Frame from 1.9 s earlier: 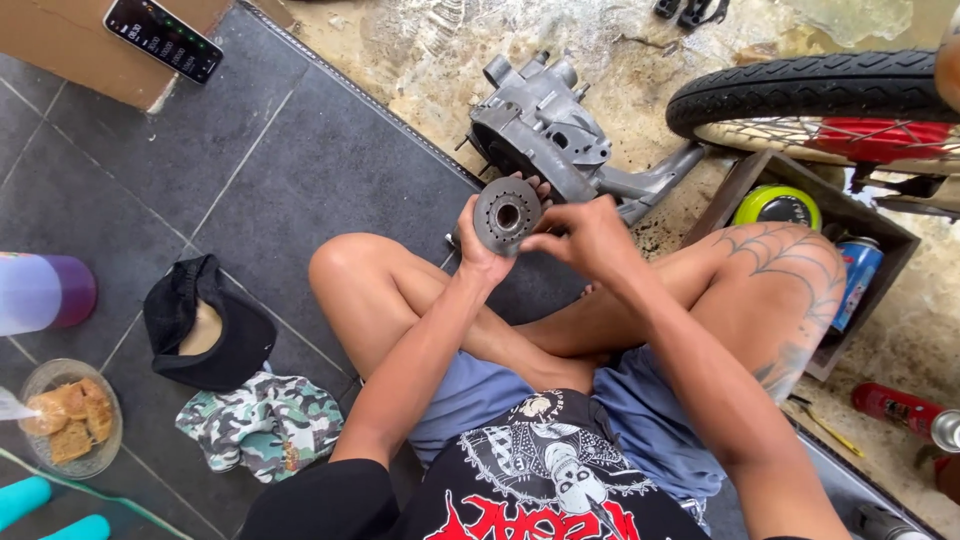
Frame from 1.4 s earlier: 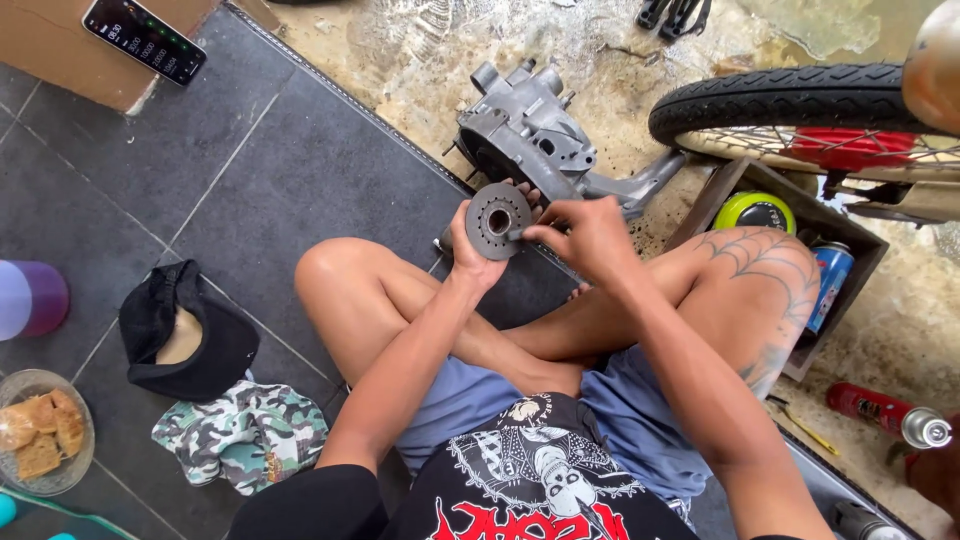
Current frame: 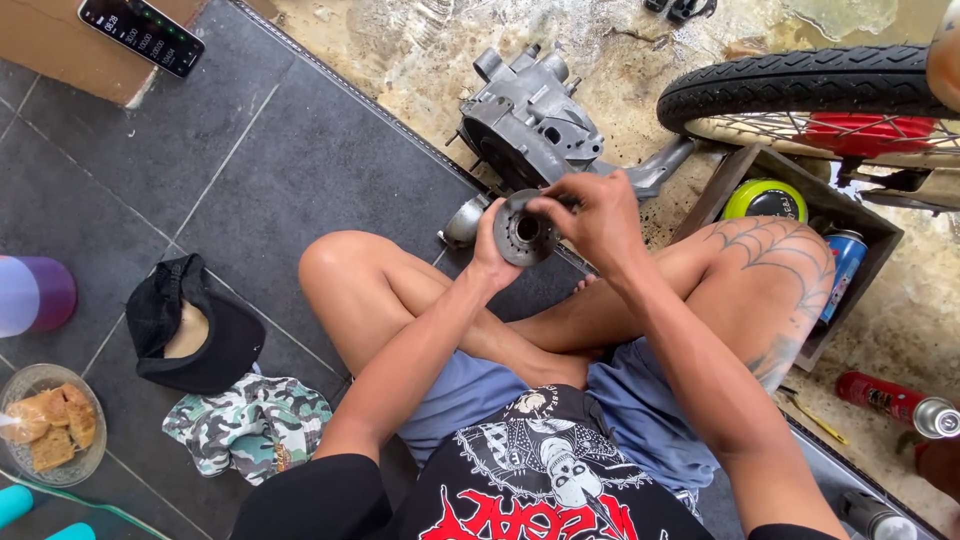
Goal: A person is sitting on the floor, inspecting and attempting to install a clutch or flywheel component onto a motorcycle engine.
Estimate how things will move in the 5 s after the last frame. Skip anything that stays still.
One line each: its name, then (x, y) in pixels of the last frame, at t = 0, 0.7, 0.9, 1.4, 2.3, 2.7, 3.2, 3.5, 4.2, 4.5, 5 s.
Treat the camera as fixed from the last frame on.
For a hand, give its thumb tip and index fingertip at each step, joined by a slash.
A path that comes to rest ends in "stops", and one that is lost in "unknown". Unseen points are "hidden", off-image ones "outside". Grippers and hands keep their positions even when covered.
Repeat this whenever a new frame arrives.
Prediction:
round metal clutch assembly: (525, 228) (519, 226) (522, 223) (515, 222) (512, 218) (515, 220) (512, 218) (513, 216) (506, 221) (510, 220) (516, 218)
small black-handled wire brush: (558, 199) (551, 221) (560, 190) (546, 223) (544, 222) (558, 196) (540, 223) (539, 220) (538, 222) (543, 224) (556, 204)
left hand: (513, 198)/(527, 207) (514, 189)/(533, 197) (510, 188)/(523, 197) (509, 182)/(529, 193) (498, 184)/(535, 178) (505, 182)/(525, 189) (500, 181)/(531, 179) (501, 182)/(530, 181) (494, 184)/(526, 185) (498, 182)/(531, 183) (497, 181)/(534, 178)
right hand: (529, 205)/(542, 201) (517, 226)/(527, 221) (543, 189)/(553, 189) (514, 224)/(525, 220) (514, 220)/(523, 214) (528, 200)/(535, 196) (508, 222)/(515, 218) (506, 222)/(515, 218) (506, 226)/(516, 223) (514, 222)/(524, 222) (528, 203)/(539, 213)

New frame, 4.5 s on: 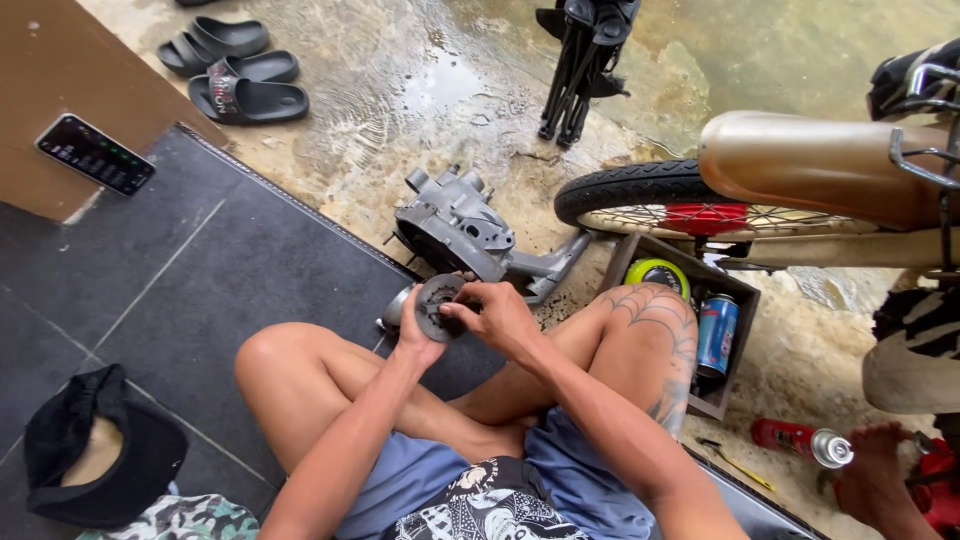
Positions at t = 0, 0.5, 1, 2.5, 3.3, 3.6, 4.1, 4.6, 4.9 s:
small black-handled wire brush: (468, 306) (477, 288) (475, 291) (464, 314) (479, 281) (475, 285) (462, 307) (472, 279) (469, 275)
right hand: (442, 306)/(452, 307) (453, 289)/(463, 298) (450, 294)/(463, 295) (440, 315)/(449, 315) (451, 283)/(463, 285) (445, 288)/(459, 290) (434, 311)/(448, 309) (456, 282)/(466, 284) (458, 276)/(467, 281)

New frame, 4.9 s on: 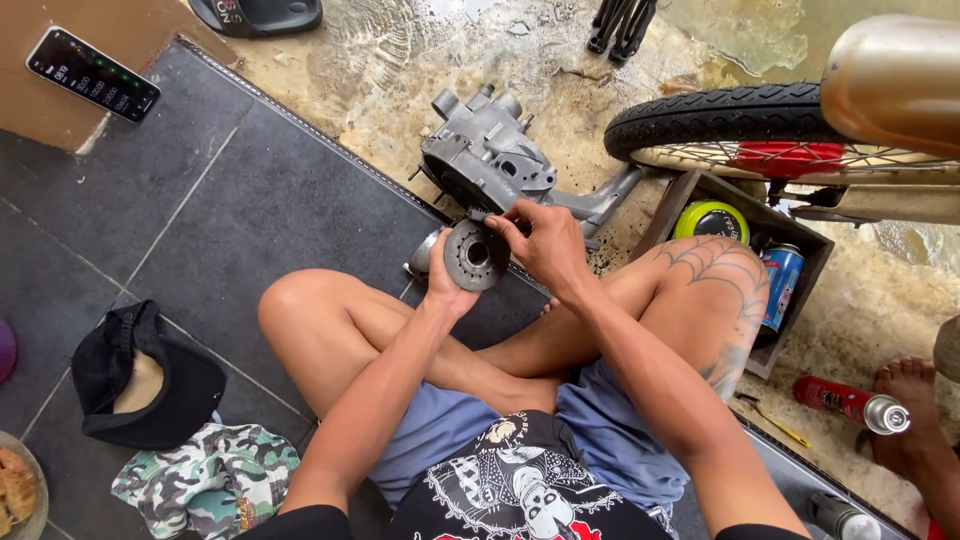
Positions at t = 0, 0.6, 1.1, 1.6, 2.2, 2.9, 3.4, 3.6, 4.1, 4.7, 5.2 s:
round metal clutch assembly: (475, 255) (476, 254) (472, 250) (478, 252) (476, 253) (498, 272) (504, 294) (505, 298) (502, 300) stops
domed silver metal cover: (423, 253) (423, 253) (423, 253) (423, 253) (423, 253) (423, 253) (423, 253) (423, 253) (423, 253) (444, 241) (436, 229)
small black-handled wire brush: (506, 220) (508, 226) (497, 261) (508, 221) (509, 231) (553, 187) (555, 190) (553, 190) (552, 192) (548, 191) (538, 206)
left hand: (455, 229)/(479, 223) (459, 225)/(486, 217) (460, 218)/(492, 217) (456, 226)/(481, 226) (459, 230)/(483, 221) (516, 273)/(508, 280) (512, 284)/(506, 285) (515, 291)/(510, 284) (499, 286)/(495, 269) (458, 253)/(431, 208) (457, 250)/(424, 218)
right hand: (493, 222)/(503, 227) (486, 229)/(497, 233) (469, 261)/(481, 261) (495, 222)/(507, 227) (483, 231)/(498, 235) (541, 183)/(549, 198) (543, 183)/(549, 199) (541, 184)/(547, 198) (539, 185)/(546, 201) (533, 190)/(540, 203) (523, 200)/(528, 212)

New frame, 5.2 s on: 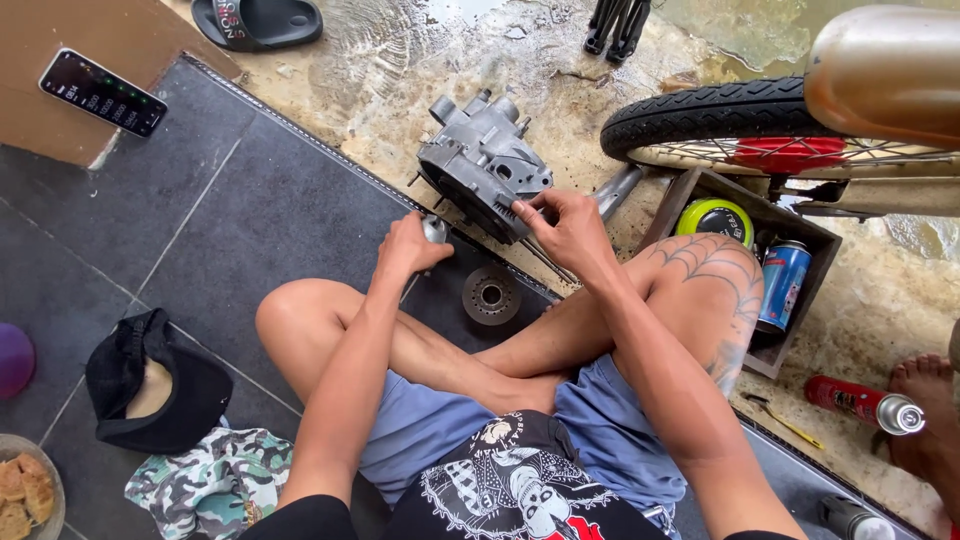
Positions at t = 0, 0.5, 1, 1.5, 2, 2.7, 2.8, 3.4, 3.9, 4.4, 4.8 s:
domed silver metal cover: (430, 234) (458, 263) (473, 260) (475, 263) (483, 269) (494, 281) (495, 279) (491, 279) (491, 279) (476, 265) (464, 265)
small black-handled wire brush: (531, 208) (492, 243) (496, 241) (513, 226) (514, 234) (529, 240) (544, 228) (530, 243) (522, 264) (526, 239) (514, 264)
left hand: (455, 254)/(423, 223) (484, 290)/(482, 231) (486, 278)/(480, 209) (401, 213)/(463, 199) (465, 215)/(514, 231) (483, 233)/(526, 263) (480, 245)/(521, 273) (490, 245)/(518, 266) (485, 243)/(508, 254) (451, 229)/(499, 230) (447, 234)/(490, 230)
right hand: (516, 203)/(521, 215) (471, 256)/(478, 236) (469, 268)/(495, 236) (480, 255)/(489, 243) (493, 274)/(495, 223) (503, 245)/(507, 250) (512, 226)/(523, 227) (491, 257)/(515, 241) (478, 291)/(504, 276) (489, 257)/(512, 243) (467, 293)/(490, 271)

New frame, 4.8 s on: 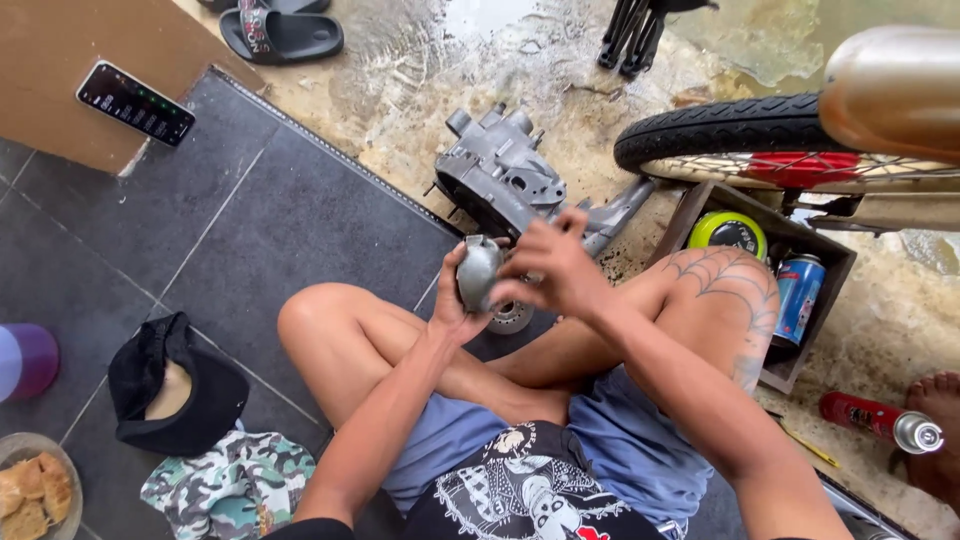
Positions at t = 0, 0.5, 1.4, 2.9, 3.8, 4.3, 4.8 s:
domed silver metal cover: (478, 273) (476, 275) (503, 289) (503, 278) (506, 292) stops
small black-handled wire brush: (528, 273) (534, 252) (540, 248) (550, 240) (544, 245) (551, 235) (547, 245)
left hand: (461, 243)/(503, 240) (453, 241)/(505, 236) (524, 297)/(522, 289) (521, 302)/(512, 248) (526, 330)/(516, 268) (525, 323)/(509, 261) (520, 328)/(507, 262)
right hand: (482, 301)/(504, 279) (495, 273)/(514, 250) (503, 254)/(527, 248) (511, 248)/(536, 237) (494, 293)/(517, 277) (503, 276)/(526, 258) (513, 262)/(530, 247)

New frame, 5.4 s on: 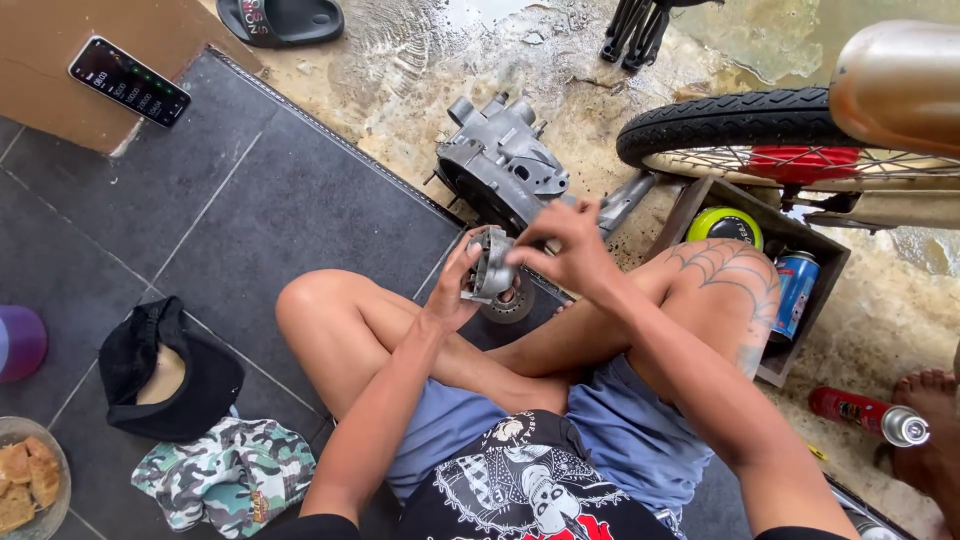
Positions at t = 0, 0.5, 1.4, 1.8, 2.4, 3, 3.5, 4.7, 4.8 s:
domed silver metal cover: (489, 264) (491, 259) (471, 257) (484, 269) (490, 271) (486, 276) (486, 277) (497, 273) (496, 273)
small black-handled wire brush: (543, 245) (541, 231) (535, 231) (545, 239) (547, 224) (546, 236) (551, 237) (546, 251) (553, 230)
left hand: (481, 249)/(503, 228) (490, 234)/(501, 230) (453, 234)/(488, 225) (471, 248)/(500, 241) (456, 256)/(522, 259) (461, 251)/(515, 276) (462, 247)/(514, 278) (478, 249)/(517, 252) (475, 239)/(504, 241)
right hand: (502, 265)/(518, 250) (503, 248)/(529, 233) (501, 248)/(523, 230) (503, 256)/(520, 238) (513, 228)/(533, 225) (513, 243)/(531, 237) (516, 246)/(534, 240) (508, 266)/(522, 255) (516, 240)/(539, 232)

